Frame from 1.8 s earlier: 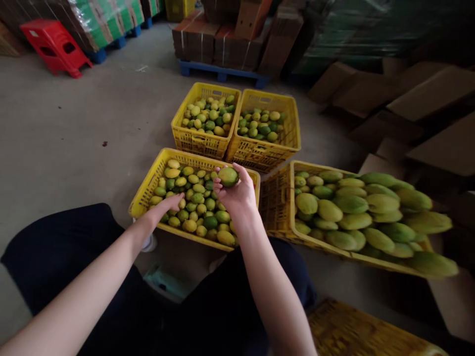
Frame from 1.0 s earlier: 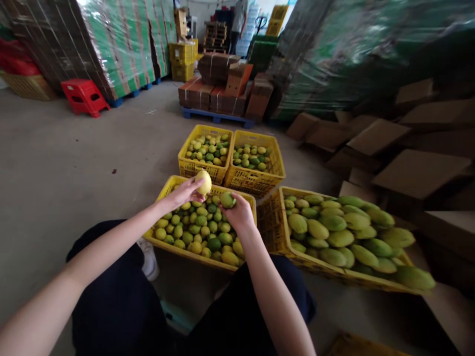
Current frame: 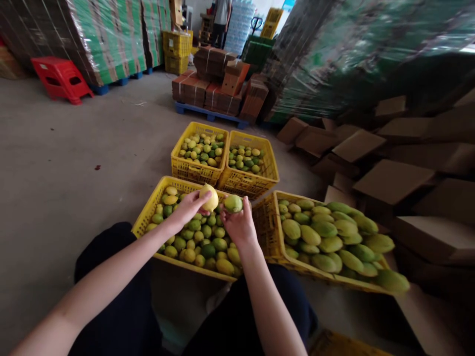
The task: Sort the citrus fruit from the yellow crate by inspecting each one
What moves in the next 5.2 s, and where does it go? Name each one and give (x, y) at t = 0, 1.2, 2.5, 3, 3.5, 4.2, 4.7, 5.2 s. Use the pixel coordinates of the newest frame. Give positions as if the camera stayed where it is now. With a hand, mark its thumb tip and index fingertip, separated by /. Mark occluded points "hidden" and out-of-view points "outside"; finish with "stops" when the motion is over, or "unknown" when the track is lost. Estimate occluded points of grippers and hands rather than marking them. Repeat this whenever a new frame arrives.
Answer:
green lemon: (233, 204) (235, 203) (195, 198) (208, 208) (200, 201) (202, 187) (204, 185) (216, 179)
yellow lemon: (209, 198) (215, 194) (210, 207) (224, 213) (215, 212) (226, 208) (222, 206) (232, 196)
left hand: (214, 192)/(213, 197) (213, 194)/(217, 186) (190, 186)/(191, 189) (206, 190)/(213, 201) (198, 188)/(202, 186) (198, 180)/(208, 184) (200, 178)/(205, 182) (219, 186)/(213, 170)
right hand: (240, 194)/(229, 199) (239, 209)/(235, 197) (204, 205)/(211, 200) (240, 201)/(220, 204) (225, 201)/(218, 200) (230, 194)/(223, 202) (223, 199)/(223, 198) (218, 201)/(237, 183)

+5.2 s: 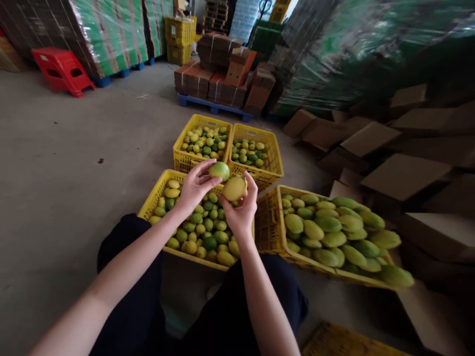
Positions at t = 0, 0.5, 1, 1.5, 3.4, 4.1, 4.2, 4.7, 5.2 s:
green lemon: (219, 171) (224, 177) (207, 175) (208, 176) hidden hidden hidden hidden hidden
yellow lemon: (235, 189) (241, 189) (224, 187) (231, 189) (237, 192) hidden hidden hidden hidden
left hand: (222, 178)/(216, 162) (221, 185)/(222, 166) (215, 173)/(214, 171) (202, 161)/(218, 171) (190, 213)/(189, 206) (182, 210)/(182, 201) (184, 207)/(184, 199) (176, 207)/(181, 188) (180, 181)/(179, 168)
right hand: (220, 194)/(240, 176) (225, 195)/(245, 178) (217, 197)/(228, 184) (243, 183)/(228, 182) (240, 191)/(235, 189) (201, 213)/(204, 213) (194, 217)/(199, 215) (181, 194)/(187, 199) (186, 207)/(185, 204)

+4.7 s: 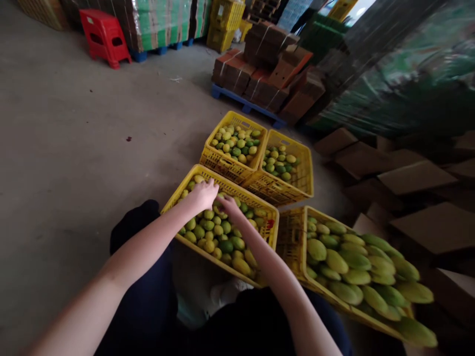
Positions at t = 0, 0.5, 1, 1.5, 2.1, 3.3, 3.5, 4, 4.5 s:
green lemon: hidden (224, 176) (222, 173) (221, 167) (249, 183) (270, 195) (271, 199) (253, 208) (245, 207)
large yellow-green lemon: hidden hidden hidden hidden (284, 204) (292, 207) (288, 216) (276, 211) hidden
left hand: (210, 208)/(216, 189) (221, 184)/(223, 170) (220, 182)/(220, 168) (224, 178)/(223, 163) (248, 178)/(256, 186) (272, 208)/(274, 185) (280, 215)/(280, 195) (257, 195)/(260, 199) (249, 192)/(249, 199)
right hand: (212, 194)/(215, 199) (212, 206)/(210, 203) (197, 210)/(198, 206) (215, 204)/(218, 204) (287, 204)/(274, 204) (277, 214)/(300, 197) (296, 210)/(291, 201) (280, 197)/(273, 201) (239, 208)/(251, 195)

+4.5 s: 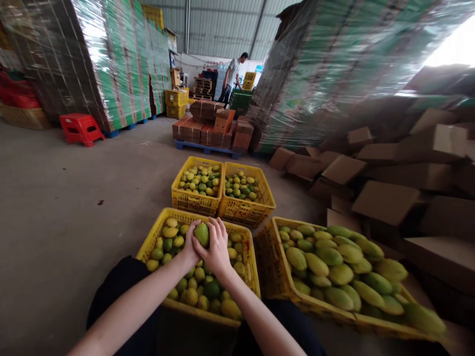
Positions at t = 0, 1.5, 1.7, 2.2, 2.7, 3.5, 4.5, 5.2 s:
green lemon: (201, 235) (229, 233) (228, 234) (226, 234) (226, 234) hidden (228, 228) (222, 225)
large yellow-green lemon: hidden (193, 219) (195, 222) (196, 223) (197, 220) (205, 234) (200, 219) (199, 225)
left hand: (201, 221)/(203, 227) (188, 206)/(196, 203) (191, 210)/(197, 207) (192, 210)/(200, 210) (193, 205)/(202, 209) (207, 216)/(214, 226) (196, 210)/(204, 207) (200, 211)/(204, 213)
right hand: (195, 238)/(203, 223) (231, 221)/(228, 223) (231, 221)/(227, 223) (229, 222)/(225, 224) (229, 224)/(225, 224) unknown

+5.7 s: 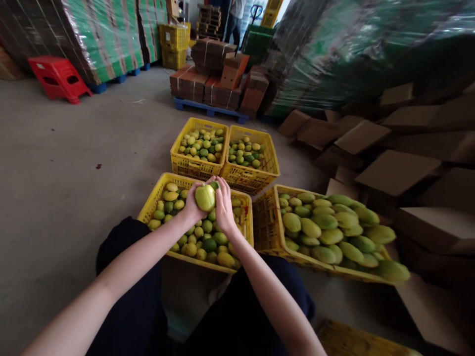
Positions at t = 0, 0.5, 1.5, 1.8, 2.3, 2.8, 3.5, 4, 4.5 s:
green lemon: (214, 185) (210, 185) (201, 184) (203, 183) (207, 183) (205, 195) hidden hidden hidden
large yellow-green lemon: (205, 197) (202, 205) (236, 196) (238, 195) (238, 194) (236, 199) (264, 193) (264, 192) (189, 253)
right hand: (216, 191)/(215, 178) (202, 212)/(198, 195) (243, 185)/(234, 177) (245, 184)/(238, 178) (244, 187)/(236, 178) (242, 185)/(236, 183) (272, 186)/(269, 179) (273, 186)/(269, 180) (189, 237)/(188, 234)

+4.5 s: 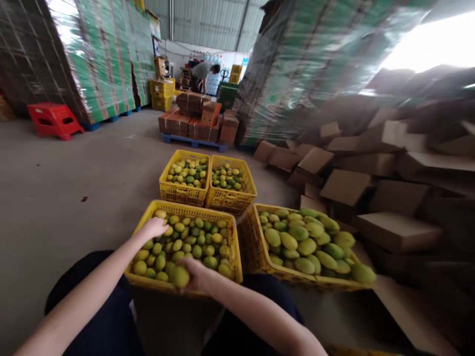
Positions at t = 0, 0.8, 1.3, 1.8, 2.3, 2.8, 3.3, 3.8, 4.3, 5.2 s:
pointed yellow-green lemon: hidden hidden hidden hidden (210, 230) (223, 211) (229, 199) (215, 205) (214, 208) (209, 207)
small pale yellow lemon: hidden hidden hidden hidden hidden hidden (196, 186) (201, 201) (200, 204) (197, 198)
left hand: (171, 226)/(167, 231) (158, 258)/(159, 253) unknown
right hand: (179, 259)/(178, 257) (251, 208)/(247, 203) (242, 204)/(241, 202) (234, 208)/(234, 208) (206, 209)/(202, 215) (228, 205)/(228, 205) (226, 204)/(232, 195) (210, 211)/(219, 200) (209, 213)/(217, 202) (215, 208)/(212, 203)

